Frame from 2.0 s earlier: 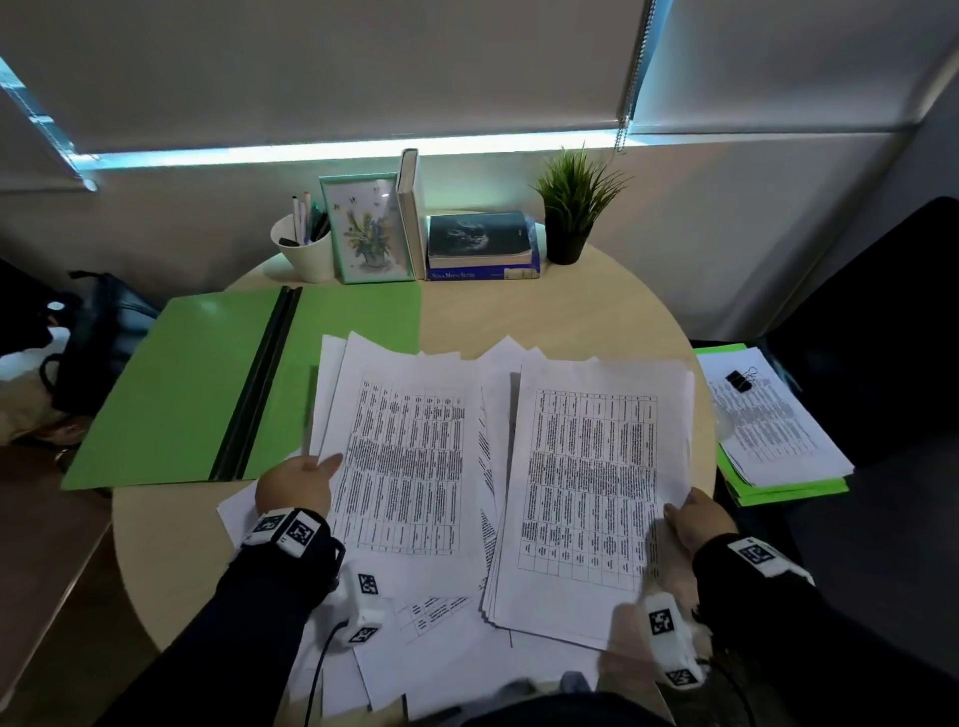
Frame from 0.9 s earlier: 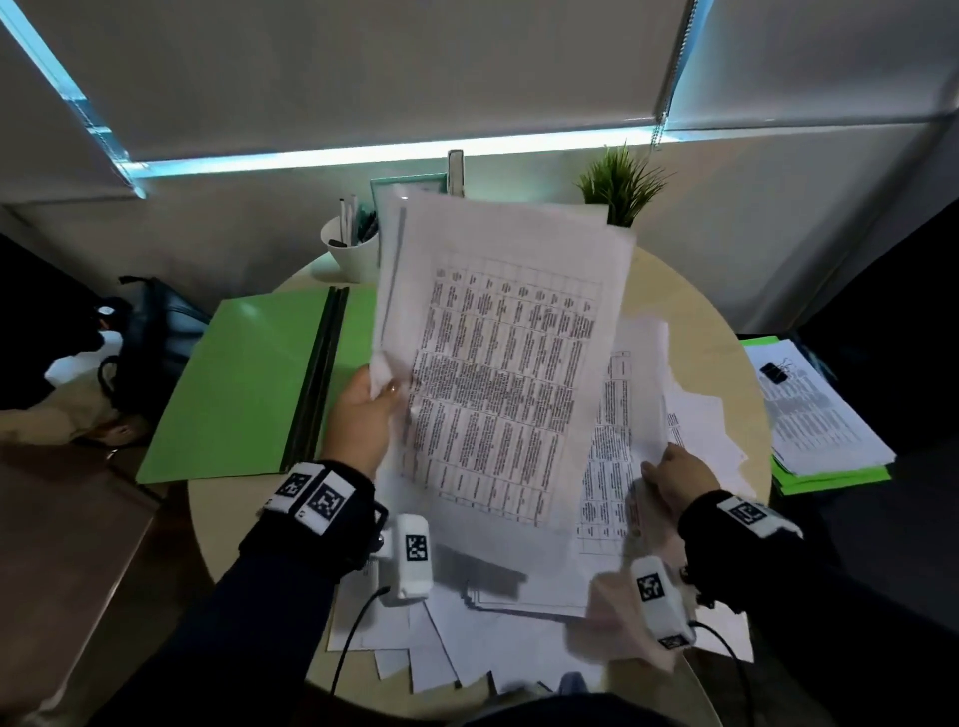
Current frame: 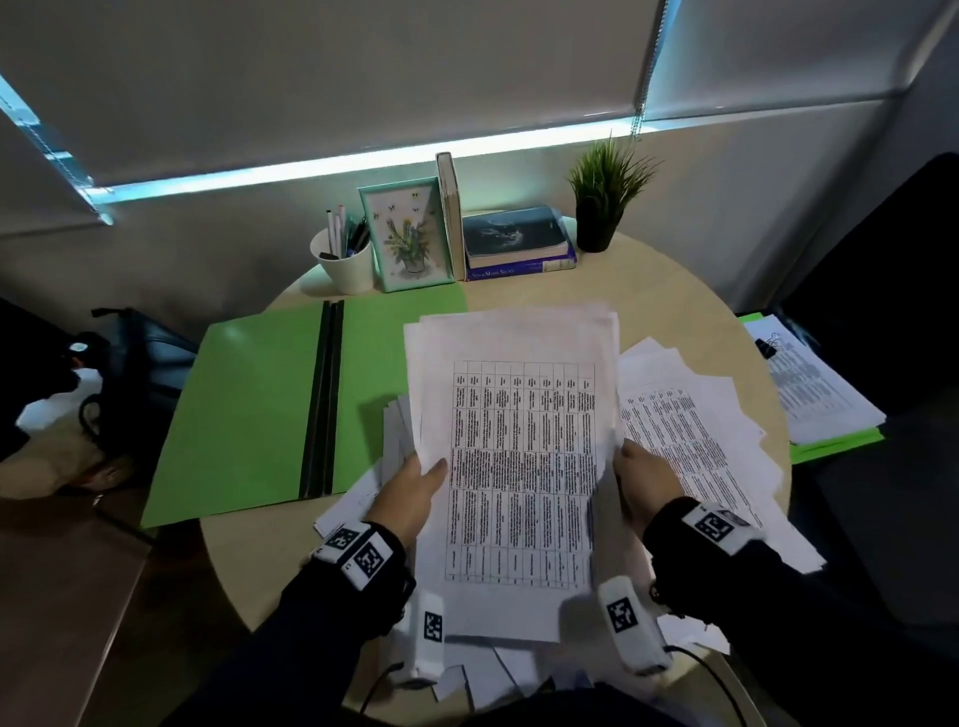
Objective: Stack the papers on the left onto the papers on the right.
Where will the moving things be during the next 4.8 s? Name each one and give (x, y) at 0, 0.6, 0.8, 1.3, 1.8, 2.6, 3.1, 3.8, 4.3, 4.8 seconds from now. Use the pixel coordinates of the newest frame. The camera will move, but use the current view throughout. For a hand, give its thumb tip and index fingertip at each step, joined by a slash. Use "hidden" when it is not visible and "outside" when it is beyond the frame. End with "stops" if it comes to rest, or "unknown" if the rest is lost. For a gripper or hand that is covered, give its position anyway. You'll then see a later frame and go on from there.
thick stack of printed papers: (517, 477) (561, 491) (641, 479) (653, 506) stops
thin bunch of printed sheets: hidden (435, 438) (435, 438) (504, 496) (484, 505) (499, 501) (479, 500) (473, 505) (488, 504) (474, 518)
left hand: (443, 454)/(436, 445) (477, 482)/(483, 488) (457, 490)/(457, 474) (512, 501)/(501, 499) (401, 508)/(405, 510) (480, 494)/(453, 480) (418, 448)/(413, 478) (371, 485)/(394, 463) (436, 469)/(427, 485) (420, 485)/(407, 485)
right hand: (612, 448)/(596, 459) (646, 487)/(641, 474) (713, 488)/(716, 480) (736, 503)/(747, 503) stops

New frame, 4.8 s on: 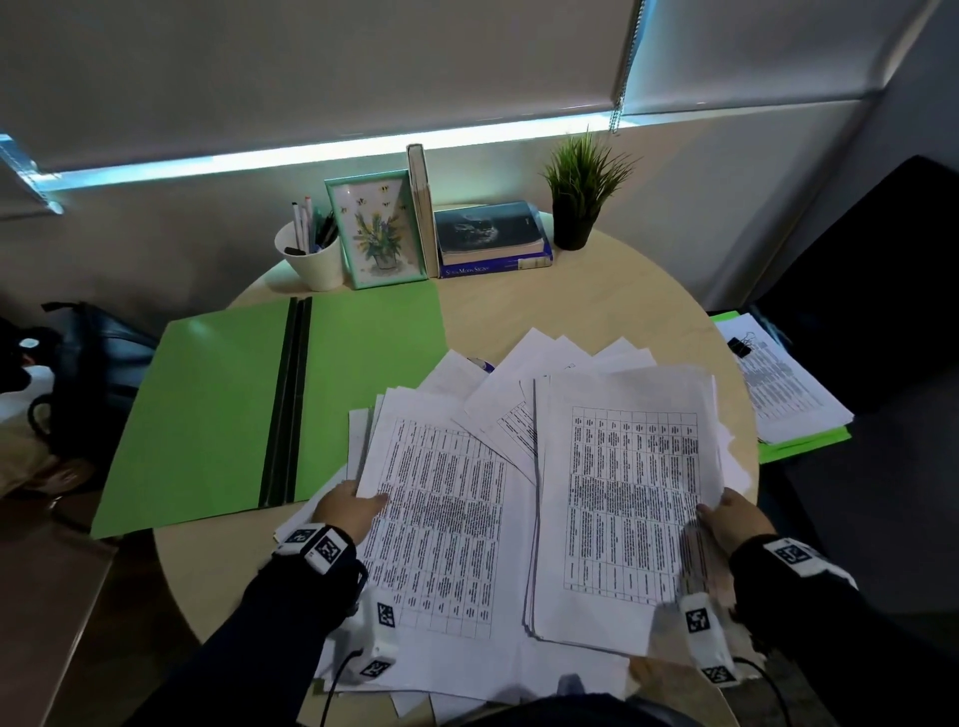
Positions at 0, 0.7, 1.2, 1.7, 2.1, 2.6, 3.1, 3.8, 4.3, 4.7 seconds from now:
thick stack of printed papers: (626, 505) (614, 500) (602, 445) (483, 474) (467, 493) (410, 547) stops
thin bunch of printed sheets: (439, 528) (339, 376) (475, 444) hidden hidden hidden hidden hidden hidden hidden
thin bunch of printed sheets: hidden hidden (606, 481) (606, 481) (606, 481) (627, 477) (629, 465) (577, 436) (571, 426) (559, 431)
left hand: (385, 493)/(372, 492) (257, 375)/(250, 373) (399, 403)/(399, 399) (429, 443)/(395, 423) (407, 487)/(394, 458) (342, 540)/(327, 512) (329, 549)/(319, 523) (332, 558)/(308, 539) stops
right hand: (702, 508)/(718, 508) (689, 504)/(706, 504) (611, 467)/(605, 458) (586, 476)/(566, 474) (554, 484)/(557, 489) (666, 480)/(710, 459) (694, 460)/(697, 462) (621, 446)/(651, 410) (638, 404)/(639, 395) (601, 431)/(631, 391)

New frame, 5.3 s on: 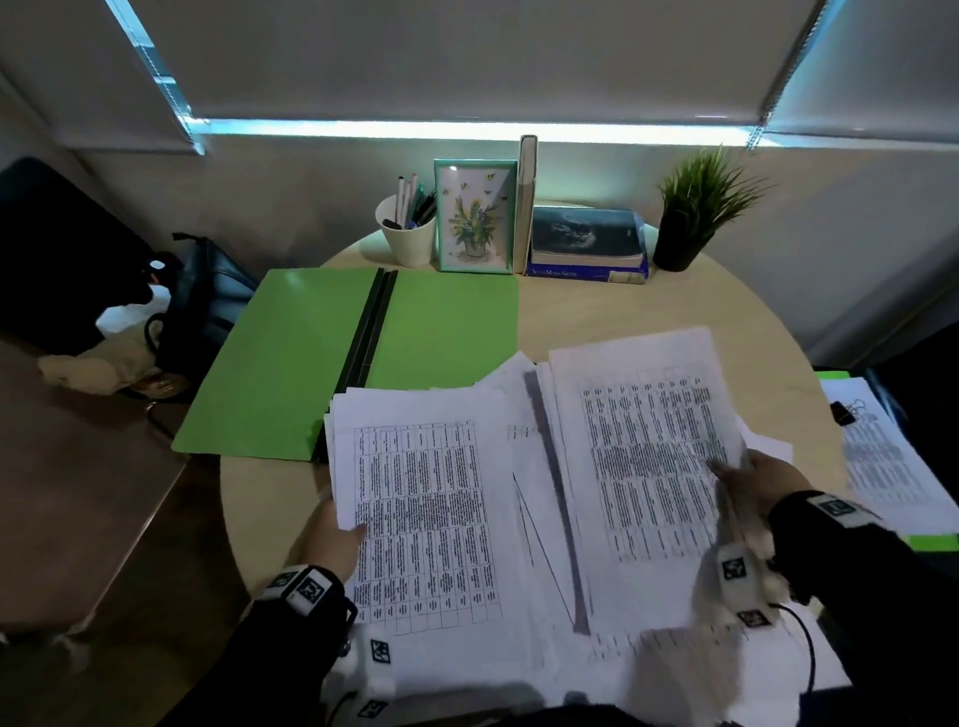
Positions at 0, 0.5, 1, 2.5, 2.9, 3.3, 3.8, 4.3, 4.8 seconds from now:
thick stack of printed papers: (427, 535) (400, 535) (437, 547) (671, 561) (669, 561) (668, 560) (660, 551) (668, 508) (555, 504)
thin bunch of printed sheets: (647, 472) (519, 529) hidden hidden hidden hidden hidden hidden hidden
thin bunch of printed sheets: hidden hidden hidden (480, 531) (480, 530) (472, 518) (397, 413) (542, 488) hidden
left hand: (363, 523)/(351, 498) (367, 514)/(362, 492) (380, 516)/(366, 494) (428, 512)/(386, 496) (422, 495)/(407, 477) (430, 510)/(417, 493) (330, 409)/(319, 396) (465, 439)/(470, 427) (483, 466)/(480, 433)
right hand: (707, 461)/(723, 472) (594, 523)/(589, 508) (498, 550)/(503, 531) (761, 585)/(773, 580) (759, 581)/(775, 580) (757, 580)/(775, 581) (744, 567)/(763, 564) (672, 522)/(678, 502) (679, 497)/(646, 515)

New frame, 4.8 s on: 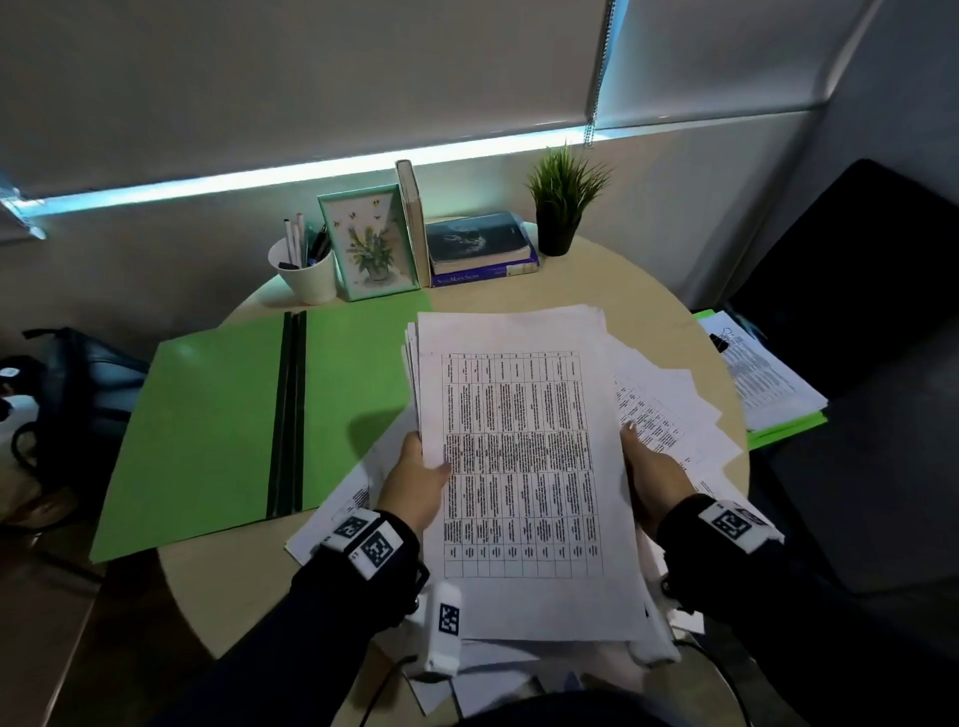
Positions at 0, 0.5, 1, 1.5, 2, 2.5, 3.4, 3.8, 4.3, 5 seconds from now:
thick stack of printed papers: (521, 472) (587, 471) (632, 469) (632, 467) (634, 468) (634, 470) (635, 466) (633, 467) (628, 455) (600, 445)
thin bunch of printed sheets: hidden hidden (527, 462) (497, 475) (478, 515) (495, 523) (472, 509) (473, 500) (529, 335) hidden
left hand: (447, 458)/(435, 432) (492, 473)/(500, 457) (494, 464)/(477, 466) (448, 493)/(430, 513) (359, 522)/(363, 512) (453, 505)/(430, 515) (412, 498)/(375, 492) (409, 500)/(395, 492) (476, 367)/(475, 346) (523, 421)/(501, 414)
right hand: (619, 429)/(598, 456) (667, 478)/(657, 469) (705, 479)/(703, 465) (705, 479)/(701, 462) (705, 479)/(708, 472) (708, 479)/(714, 471) (708, 478)/(709, 472) (709, 475)/(712, 470) (699, 460)/(702, 451) (685, 443)/(650, 419)

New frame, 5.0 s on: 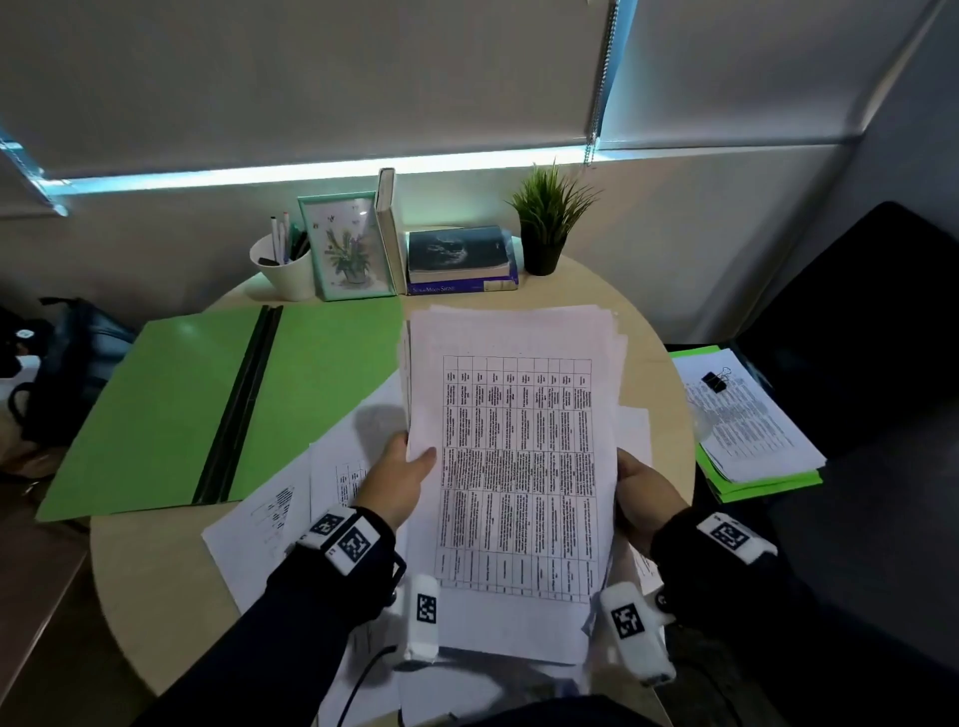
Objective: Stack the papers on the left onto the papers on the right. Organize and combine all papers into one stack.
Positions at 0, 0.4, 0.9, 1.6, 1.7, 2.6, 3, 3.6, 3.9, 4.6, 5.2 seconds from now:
thick stack of printed papers: (512, 480) (516, 495) (574, 513) (574, 513) (576, 514) (576, 513) (577, 513) (575, 511) (576, 511) (493, 490) (484, 356)
thin bunch of printed sheets: hidden hidden (437, 533) (432, 535) (426, 536) (406, 544) (411, 539) (393, 518) (340, 419) hidden hidden
left hand: (433, 444)/(420, 433) (442, 477)/(436, 465) (406, 509)/(386, 502) (384, 490)/(385, 502) (373, 489)/(371, 494) (337, 519)/(319, 522) (345, 503)/(342, 511) (325, 491)/(311, 490) (271, 405)/(260, 401) (409, 442)/(398, 433) (382, 381)/(359, 358)
right hand: (605, 490)/(574, 459) (584, 499)/(600, 503) (653, 514)/(658, 504) (651, 511)/(659, 504) (651, 511)/(657, 503) (653, 513)/(661, 505) (651, 514)/(663, 506) (650, 514)/(662, 503) (649, 514)/(661, 503) (591, 497)/(576, 478) (561, 415)/(562, 374)

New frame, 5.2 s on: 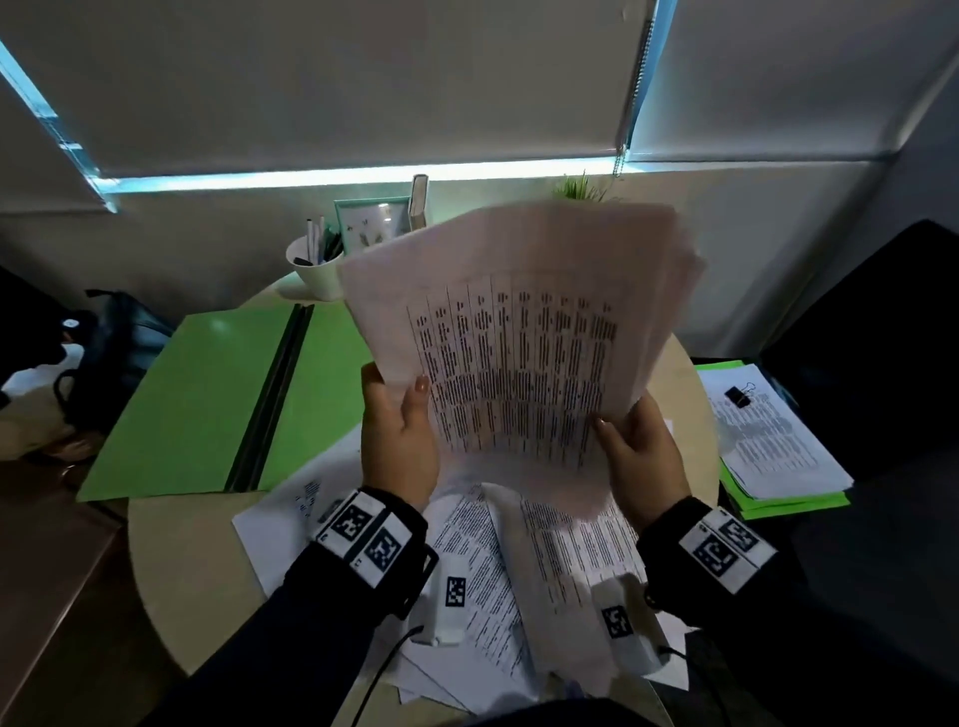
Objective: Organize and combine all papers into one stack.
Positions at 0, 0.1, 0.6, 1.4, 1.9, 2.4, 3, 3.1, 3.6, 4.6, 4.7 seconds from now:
thick stack of printed papers: (517, 357) (518, 375) (501, 381) (494, 381) (500, 380) (481, 505) (406, 565) (409, 565) (406, 563) (437, 550) (441, 553)
thin bunch of printed sheets: (577, 567) (577, 567) (577, 567) (577, 567) (577, 567) (577, 567) (548, 515) (550, 513) (568, 471) hidden hidden
left hand: (418, 377)/(396, 354) (421, 383)/(397, 359) (427, 382)/(422, 366) (437, 410)/(417, 376) (420, 382)/(419, 366) (413, 488)/(407, 470) (328, 544)/(314, 535) (329, 543)/(316, 532) (329, 539)/(317, 533) (374, 529)/(362, 521) (373, 530)/(362, 523)
right hand: (590, 418)/(593, 377) (580, 418)/(591, 383) (576, 345)/(637, 242) (586, 349)/(588, 280) (568, 402)/(583, 371) (550, 498)/(551, 484) (616, 498)/(636, 507) (613, 493)/(637, 509) (642, 457)/(653, 465) (512, 513)/(526, 498) (556, 500)/(574, 490)

